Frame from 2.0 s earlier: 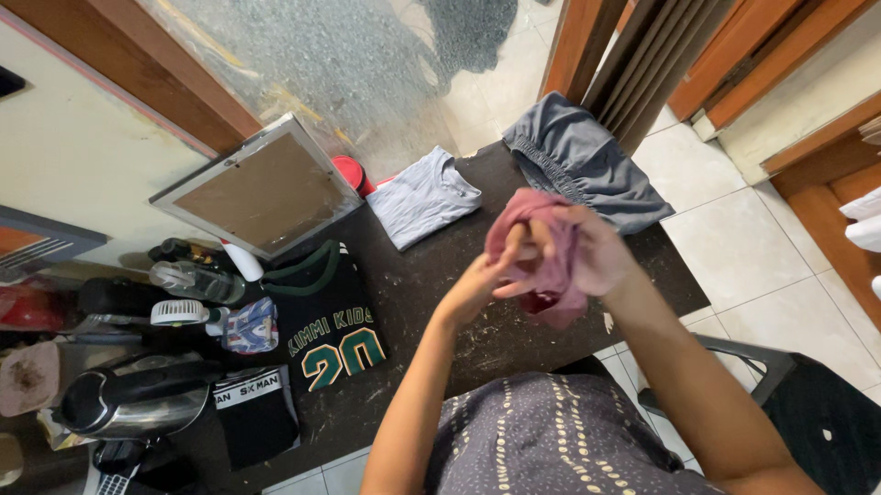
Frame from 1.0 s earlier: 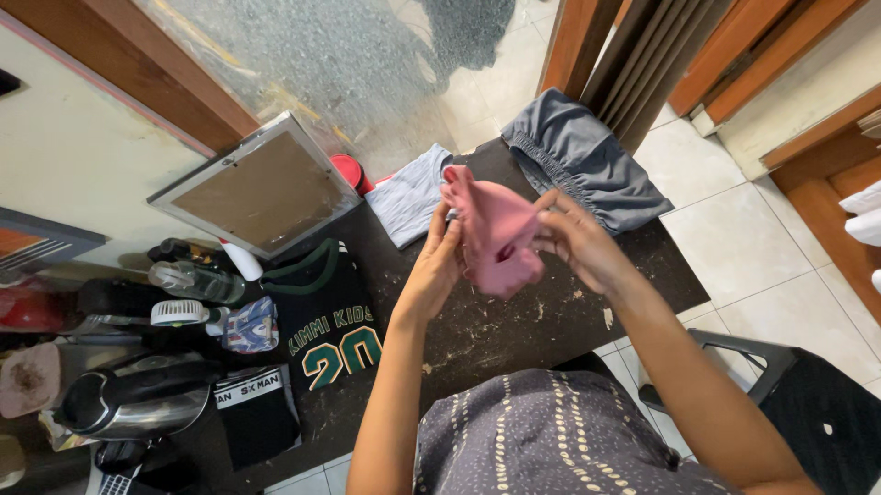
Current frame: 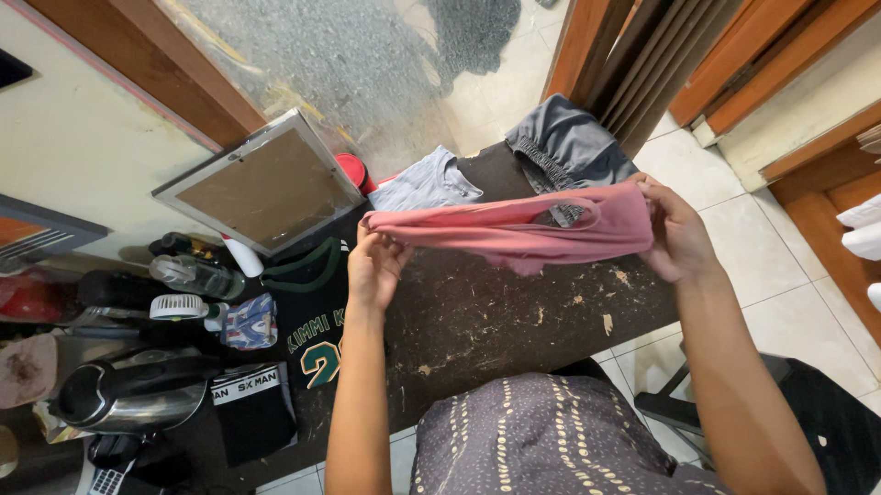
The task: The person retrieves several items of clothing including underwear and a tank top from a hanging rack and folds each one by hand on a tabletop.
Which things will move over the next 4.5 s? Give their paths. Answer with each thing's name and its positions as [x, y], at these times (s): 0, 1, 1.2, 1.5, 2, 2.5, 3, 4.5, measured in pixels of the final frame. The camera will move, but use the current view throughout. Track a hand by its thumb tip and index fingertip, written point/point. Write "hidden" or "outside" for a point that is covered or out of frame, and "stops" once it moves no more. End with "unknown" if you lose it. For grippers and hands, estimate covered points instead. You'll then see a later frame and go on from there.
pink underwear: [512, 231] [476, 260] [464, 252] [451, 249] [489, 258] [502, 224] [492, 262] [490, 220]
left hand: [377, 235]/[378, 215] [458, 198]/[467, 208] [398, 163]/[414, 194] [467, 193]/[471, 208] [456, 207]/[462, 226] [423, 238]/[406, 238] [419, 238]/[387, 234] [385, 228]/[381, 220]
right hand: [648, 185]/[629, 188] [503, 250]/[485, 233] [525, 292]/[510, 282] [487, 264]/[479, 226] [538, 221]/[526, 213] [617, 214]/[613, 215] [586, 259]/[587, 252] [612, 205]/[597, 196]

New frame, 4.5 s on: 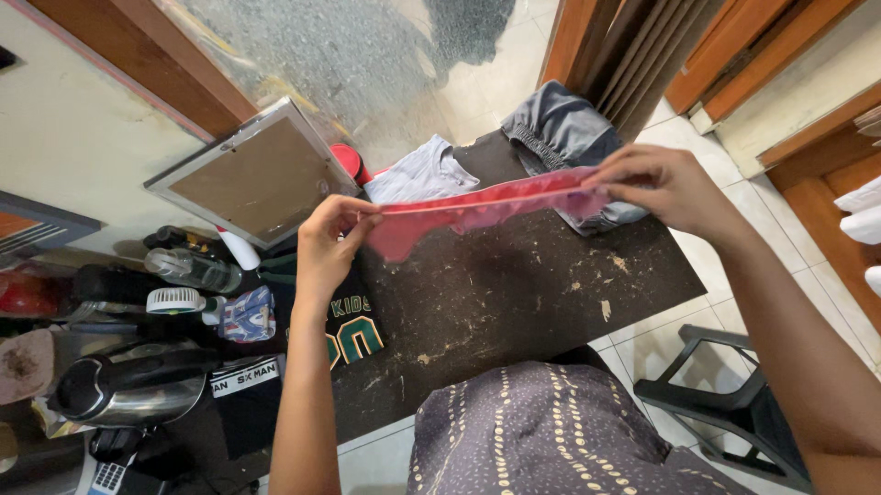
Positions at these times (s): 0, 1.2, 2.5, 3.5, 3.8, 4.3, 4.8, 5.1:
pink underwear: [485, 209] [482, 242] [493, 268] [488, 262] [488, 261] [491, 267] [493, 263] [489, 269]
left hand: [378, 218]/[374, 210] [421, 227]/[412, 210] [473, 335]/[477, 325] [459, 250]/[455, 237] [490, 291]/[483, 254] [492, 306]/[485, 255] [494, 296]/[520, 270] [499, 325]/[518, 281]
right hand: [608, 194]/[593, 185] [544, 217]/[540, 197] [516, 339]/[504, 327] [510, 239]/[512, 233] [497, 281]/[493, 248] [545, 268]/[551, 242] [566, 273]/[569, 271] [556, 297]/[549, 291]

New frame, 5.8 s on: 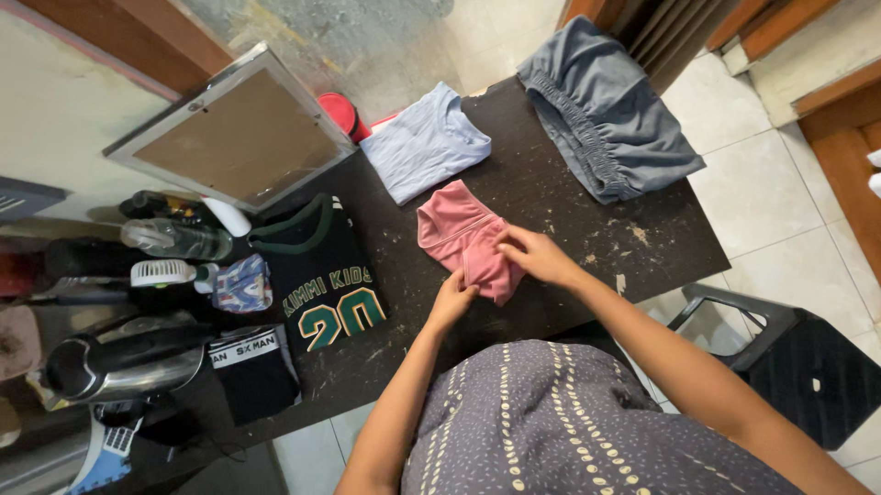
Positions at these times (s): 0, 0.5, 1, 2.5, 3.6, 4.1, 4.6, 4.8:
pink underwear: [468, 241] [481, 233] [509, 215] [503, 241] [528, 248] [521, 247] [579, 284] [595, 300]
left hand: [479, 287]/[482, 270] [474, 283]/[476, 255] [479, 253]/[471, 242] [475, 234]/[467, 230] [513, 254]/[520, 224] [508, 240]/[501, 207] [544, 266]/[539, 247] [560, 282]/[551, 262]
right hand: [502, 251]/[499, 246] [534, 282]/[511, 252] [534, 282]/[521, 238] [523, 219]/[527, 217] [522, 228]/[515, 201] [547, 210]/[527, 201] [599, 242]/[594, 230] [616, 256]/[608, 246]

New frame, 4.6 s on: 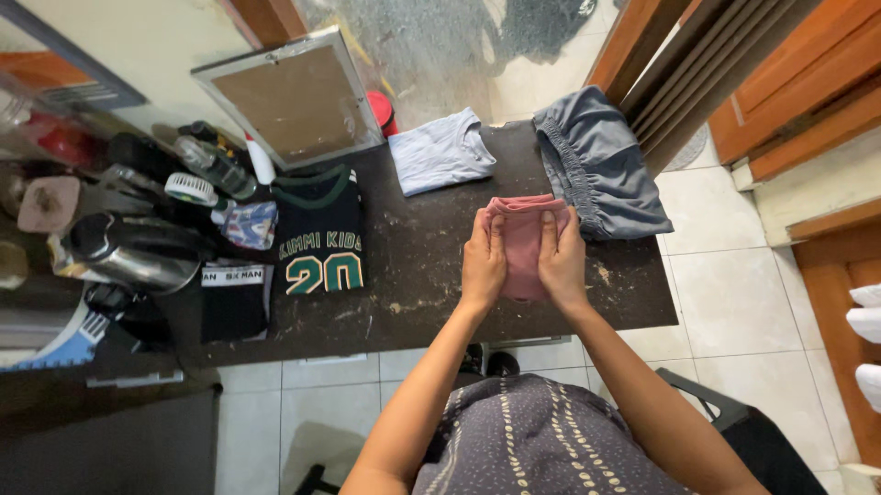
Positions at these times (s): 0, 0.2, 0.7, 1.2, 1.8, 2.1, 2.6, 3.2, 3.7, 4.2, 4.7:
pink underwear: [523, 245] [534, 263] [534, 289] [513, 246] [525, 200] [520, 190] [501, 161] [499, 143] [503, 140] stops
folded light blue shirt: [440, 151] [440, 151] [440, 151] [440, 151] [446, 147] [441, 157] [423, 201] [401, 179] [400, 172] [397, 168] [394, 163]
left hand: [498, 216]/[500, 208] [507, 233]/[507, 224] [498, 265]/[500, 257] [484, 247]/[486, 246] [422, 187]/[423, 161] [428, 211]/[416, 180] [447, 219]/[446, 178] [416, 216]/[427, 164] [418, 213]/[428, 162] [421, 211]/[426, 158] [489, 145]/[486, 92]
right hand: [546, 212]/[548, 209] [557, 227]/[556, 226] [557, 288]/[550, 267] [527, 248]/[531, 224] [535, 205]/[548, 187] [528, 192]/[541, 177] [510, 164]/[521, 150] [521, 142]/[531, 123] [474, 176]/[479, 143] [478, 163]/[486, 139] [546, 142]/[547, 136]

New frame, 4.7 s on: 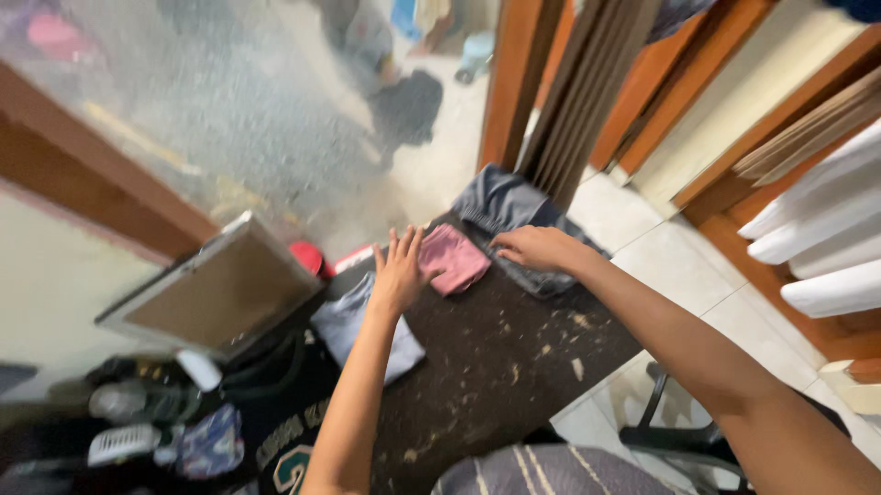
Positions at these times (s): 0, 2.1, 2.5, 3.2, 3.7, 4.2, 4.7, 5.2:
beige underwear: hidden outside outside outside outside outside outside [680, 294]

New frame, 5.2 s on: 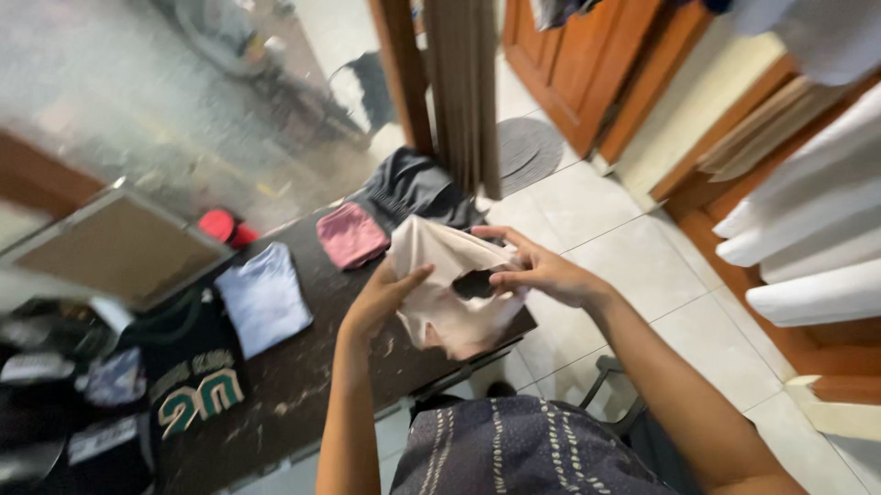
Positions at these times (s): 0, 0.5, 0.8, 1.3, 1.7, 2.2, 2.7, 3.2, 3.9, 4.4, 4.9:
beige underwear: [454, 282] [379, 309] [348, 311] [314, 313] [310, 335] [333, 330] [332, 325] [332, 325] [327, 326] [310, 319] [278, 284]
left hand: [426, 267]/[424, 249] [316, 343]/[305, 315] [246, 351]/[246, 321] [210, 348]/[206, 334] [210, 354]/[220, 346] [270, 346]/[272, 338] [313, 377]/[314, 371] [275, 329]/[283, 312] [273, 328]/[267, 320] [241, 329]/[234, 325] [184, 306]/[171, 304]
right hand: [494, 279]/[475, 234] [468, 261]/[441, 247] [444, 258]/[436, 248] [405, 269]/[403, 263] [387, 280]/[387, 281] [392, 319]/[390, 311] [372, 374]/[369, 364] [383, 288]/[374, 271] [377, 290]/[369, 267] [379, 252]/[379, 253] [362, 264]/[366, 261]

